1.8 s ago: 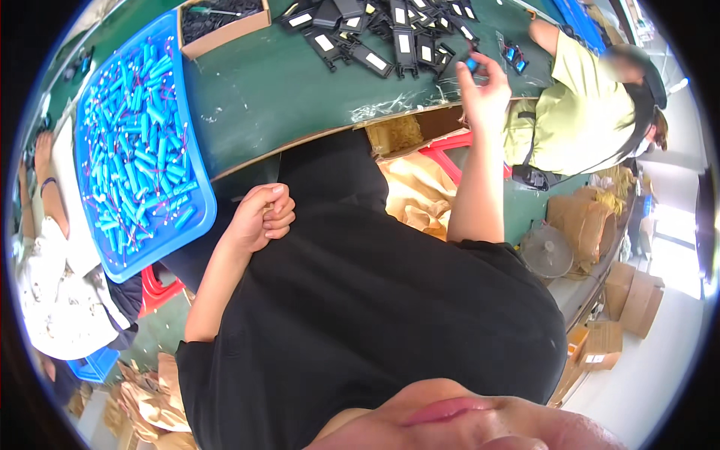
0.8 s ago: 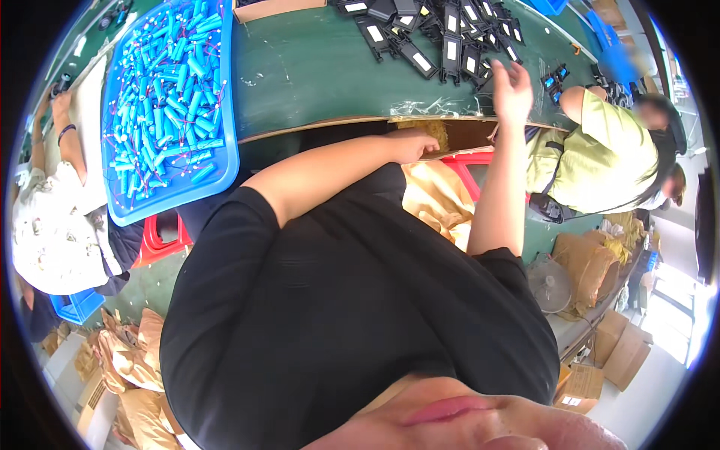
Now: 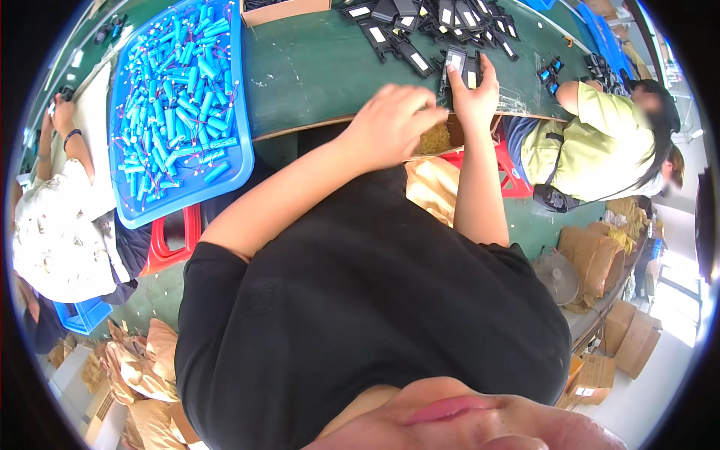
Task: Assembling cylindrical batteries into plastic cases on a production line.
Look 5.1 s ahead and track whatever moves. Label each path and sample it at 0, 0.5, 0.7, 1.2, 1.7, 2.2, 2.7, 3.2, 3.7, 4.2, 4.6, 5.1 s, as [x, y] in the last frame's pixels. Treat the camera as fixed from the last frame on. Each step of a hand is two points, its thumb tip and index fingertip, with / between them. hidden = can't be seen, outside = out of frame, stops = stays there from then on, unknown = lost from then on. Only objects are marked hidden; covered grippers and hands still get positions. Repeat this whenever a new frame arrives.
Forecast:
black plastic case with white label: hidden [465, 64] [431, 63] [308, 61] [322, 71] [306, 99] [322, 99] [307, 107] [318, 93] [314, 85] [282, 65] [280, 77]
black plastic case with white label: hidden hidden hidden hidden [324, 89] [332, 76] [326, 59] [331, 77] [344, 78] [337, 79] [331, 75] hidden
black plastic case with white label: [453, 70] [481, 78] [454, 69] [332, 35] [339, 42] [379, 68] hidden hidden hidden hidden hidden hidden
left hand: [417, 127]/[439, 115] [452, 89]/[450, 50] [414, 83]/[420, 45] [288, 93]/[300, 81] [302, 79]/[304, 52] [282, 86]/[288, 55] [304, 86]/[304, 62] [294, 84]/[301, 55] [315, 70]/[306, 31] [308, 87]/[294, 79] [307, 85]/[297, 76] [314, 112]/[302, 102]
right hand: [448, 68]/[484, 57] [453, 72]/[504, 64] [442, 70]/[480, 48] [328, 41]/[340, 20] [340, 42]/[343, 22] [379, 65]/[387, 46] [328, 51]/[324, 41] [342, 73]/[349, 71] [355, 68]/[365, 71] [347, 69]/[359, 73] [338, 65]/[354, 68] [300, 43]/[298, 45]

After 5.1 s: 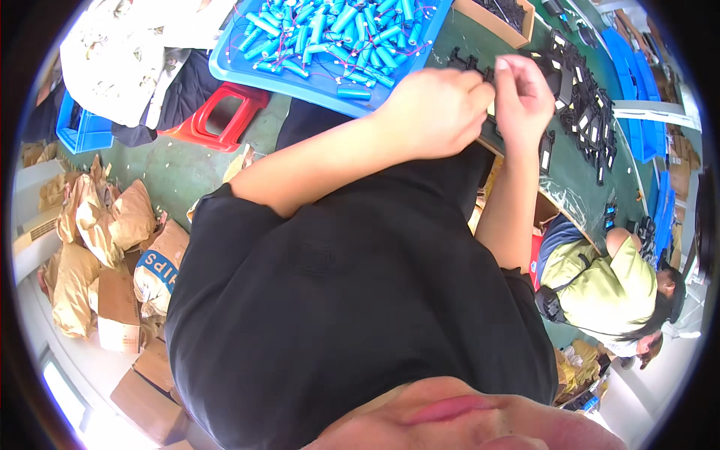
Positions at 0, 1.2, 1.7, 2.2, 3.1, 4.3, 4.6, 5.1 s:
black plastic case with white label: hidden [503, 123] [503, 123] [503, 123] hidden [513, 118] [516, 117] [521, 114]
blue cylindrical battery with wires: hidden [511, 50] [535, 128] [524, 135] [546, 129] [519, 117] hidden hidden
left hand: [476, 119]/[475, 105] [327, 62]/[316, 67] [498, 115]/[506, 110] [486, 117]/[492, 117] [503, 120]/[505, 115] [427, 168]/[433, 160] [427, 159]/[424, 157] [451, 134]/[457, 116]
right hand: [499, 61]/[497, 61] [507, 49]/[512, 32] [527, 127]/[535, 117] [519, 128]/[535, 124] [538, 128]/[551, 123] [508, 127]/[518, 115] [488, 47]/[489, 39] [477, 17]/[479, 17]

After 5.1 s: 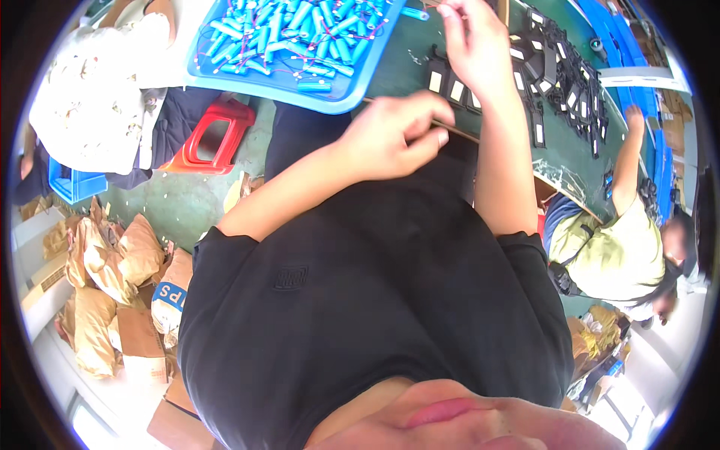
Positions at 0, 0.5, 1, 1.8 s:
blue cylindrical battery with wires: [415, 13] [495, 103] [506, 105] [497, 126]
left hand: [439, 139]/[443, 120] [495, 128]/[464, 126] [472, 91]/[473, 89] [455, 94]/[458, 93]
right hand: [450, 13]/[452, 13] [519, 81]/[512, 71] [510, 96]/[515, 89] [500, 136]/[501, 124]

